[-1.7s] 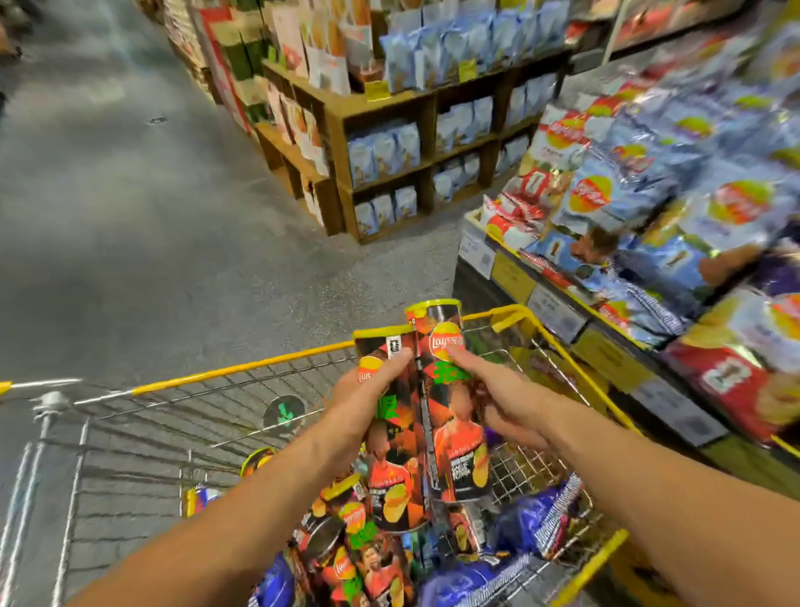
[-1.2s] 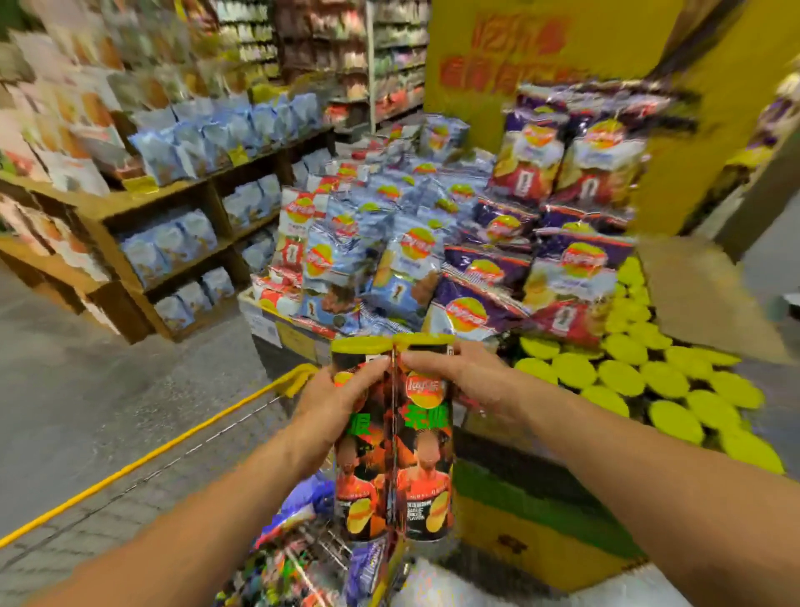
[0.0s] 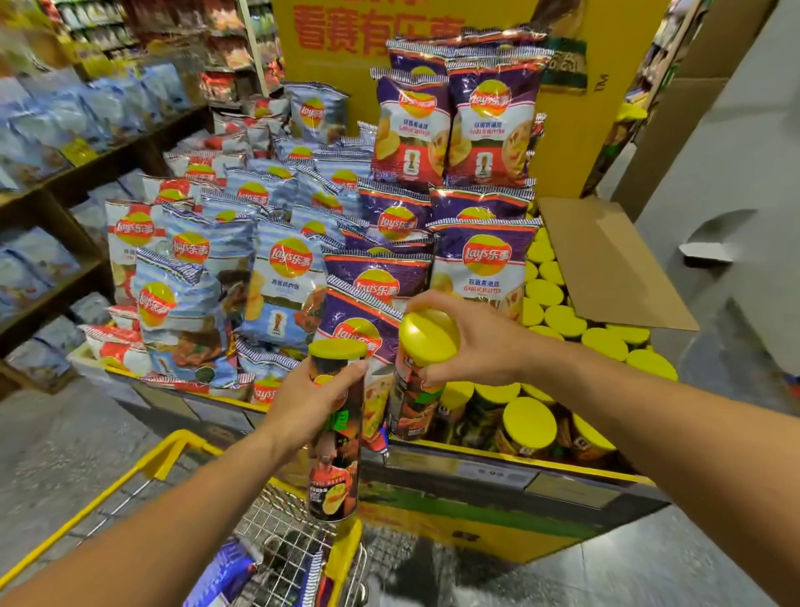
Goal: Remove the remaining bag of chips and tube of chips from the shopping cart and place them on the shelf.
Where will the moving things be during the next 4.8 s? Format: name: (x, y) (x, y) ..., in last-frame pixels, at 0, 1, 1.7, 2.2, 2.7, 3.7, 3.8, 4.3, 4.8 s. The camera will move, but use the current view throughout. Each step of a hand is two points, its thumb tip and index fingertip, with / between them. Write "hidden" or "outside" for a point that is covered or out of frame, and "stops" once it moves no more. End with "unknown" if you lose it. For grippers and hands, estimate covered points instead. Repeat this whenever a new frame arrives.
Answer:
red and black Lay's chip tube: (335, 429) (375, 447) (380, 439) (470, 405) (611, 263) (566, 154) stops
red and black Lay's chip tube: (420, 374) (484, 387) (469, 424) (534, 430) stops
left hand: (363, 360)/(355, 352) (408, 384)/(393, 374) (409, 374)/(393, 361) (491, 323)/(480, 319) (671, 183)/(623, 182) (567, 176)/(553, 171) (563, 176)/(551, 173) (567, 191)/(555, 184) (571, 160)/(579, 158)
right hand: (418, 371)/(403, 304) (482, 391)/(458, 318) (458, 409)/(472, 396) (482, 385)/(473, 325) (582, 313)/(573, 281) (557, 190)/(562, 179) (555, 188)/(562, 179) (575, 183)/(577, 190) (578, 178)/(589, 183)

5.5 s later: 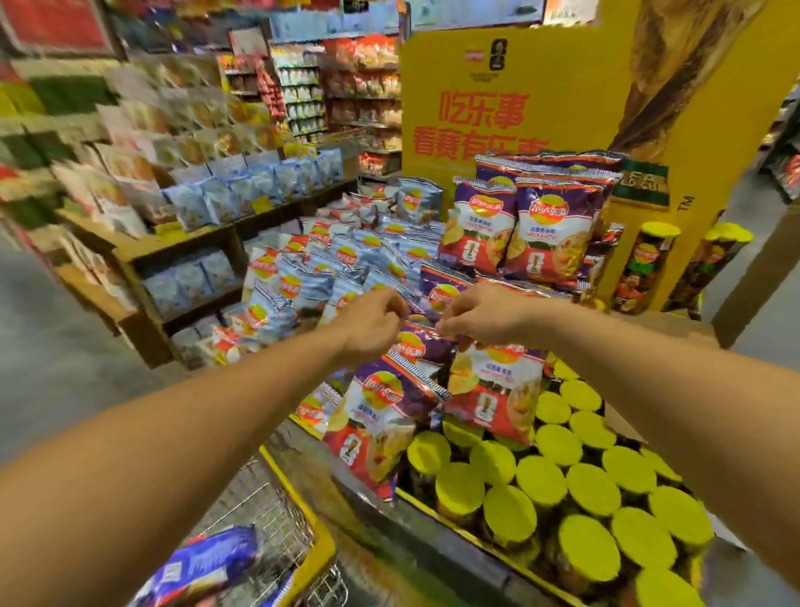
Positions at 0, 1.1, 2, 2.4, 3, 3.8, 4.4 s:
red and black Lay's chip tube: hidden hidden outside outside (82, 561) (501, 409) (644, 321)
red and black Lay's chip tube: hidden outside outside outside (93, 564) (585, 434) (714, 342)
left hand: (390, 313)/(404, 316) outside outside outside (121, 515)/(111, 506) (539, 392)/(500, 353) (678, 326)/(652, 278)
right hand: (436, 325)/(449, 337) outside outside outside (131, 546)/(154, 518) (544, 411)/(558, 370) (678, 344)/(695, 314)

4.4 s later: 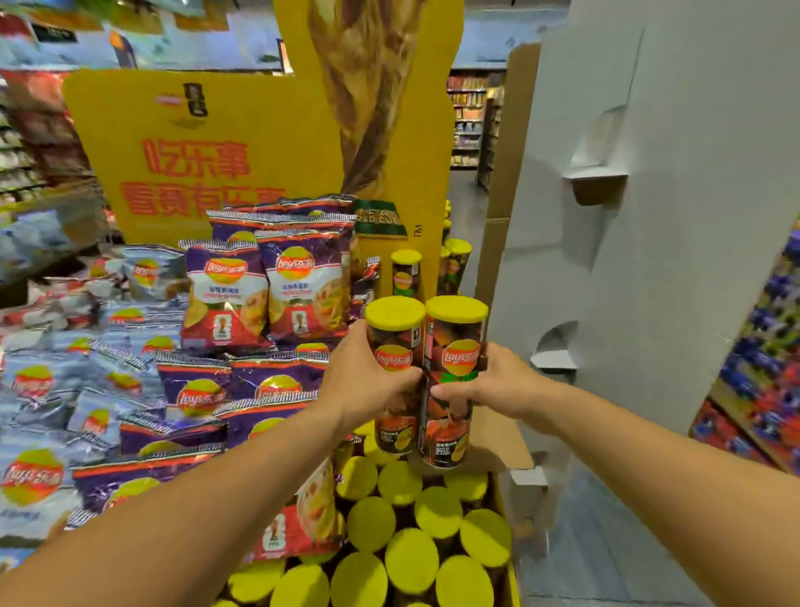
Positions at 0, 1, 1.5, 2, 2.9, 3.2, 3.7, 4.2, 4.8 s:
red and black Lay's chip tube: (396, 375) (406, 308) (405, 294) stops
red and black Lay's chip tube: (452, 382) (435, 297) (435, 284) stops
left hand: (424, 371)/(393, 325) (422, 309)/(398, 289) (416, 332)/(388, 320) (377, 330)/(381, 319) outside outside unknown
right hand: (429, 390)/(437, 348) (424, 302)/(442, 289) (438, 328)/(446, 328) (395, 340)/(408, 338) outside outside outside outside outside

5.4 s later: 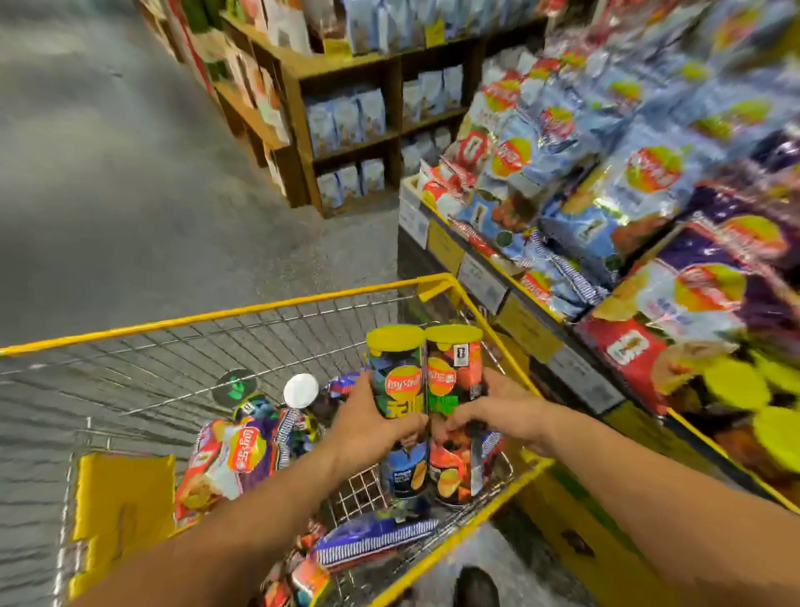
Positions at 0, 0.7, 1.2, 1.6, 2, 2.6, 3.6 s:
blue and black Lay's chip tube: (400, 413) outside outside outside outside outside outside
red and black Lay's chip tube: (455, 414) outside outside outside outside outside outside
left hand: (423, 421)/(399, 384) outside outside outside outside outside outside
right hand: (449, 427)/(443, 390) outside outside outside outside outside outside

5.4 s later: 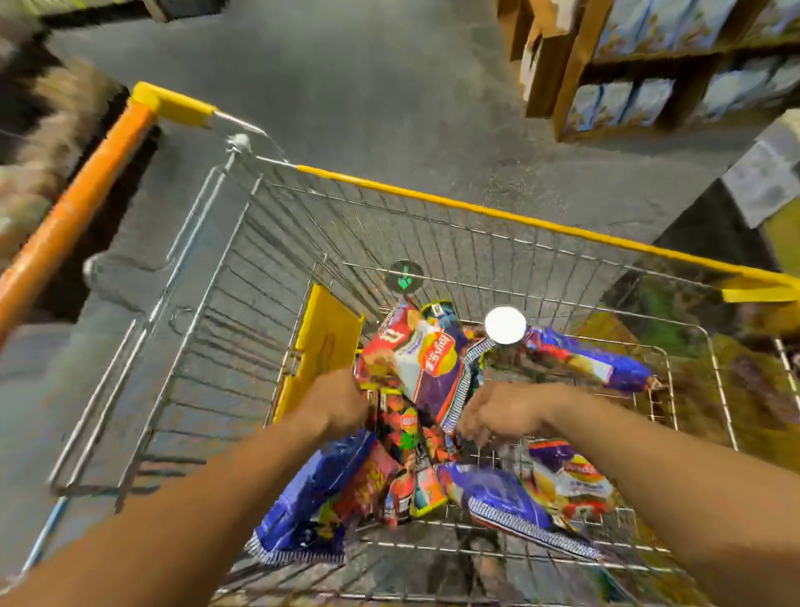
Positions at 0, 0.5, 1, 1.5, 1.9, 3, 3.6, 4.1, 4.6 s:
red and black Lay's chip tube: hidden (379, 390) (403, 375) (502, 405) outside hidden hidden hidden hidden
red and black Lay's chip tube: (401, 428) (410, 437) (442, 396) (578, 462) outside hidden hidden hidden hidden
left hand: (363, 393)/(358, 403) (399, 410)/(367, 409) (430, 353)/(406, 344) (554, 315)/(532, 303) outside unknown
right hand: (472, 429)/(466, 440) (399, 458)/(407, 459) (423, 427)/(422, 423) (545, 453)/(544, 403) outside unknown

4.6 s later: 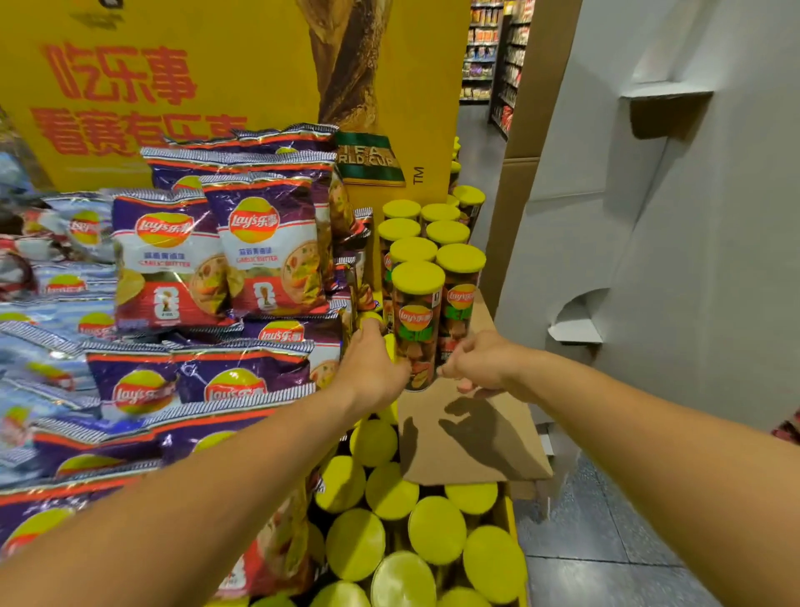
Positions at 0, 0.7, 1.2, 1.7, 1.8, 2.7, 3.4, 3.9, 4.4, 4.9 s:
purple and red Lay's chip bag: outside outside outside outside outside outside hidden outside (50, 364) (69, 281)
purple and red Lay's chip bag: outside outside outside outside outside outside outside outside (268, 335) (203, 239)
left hand: (412, 358)/(384, 324) outside outside unknown
right hand: (437, 371)/(448, 369) outside outside unknown

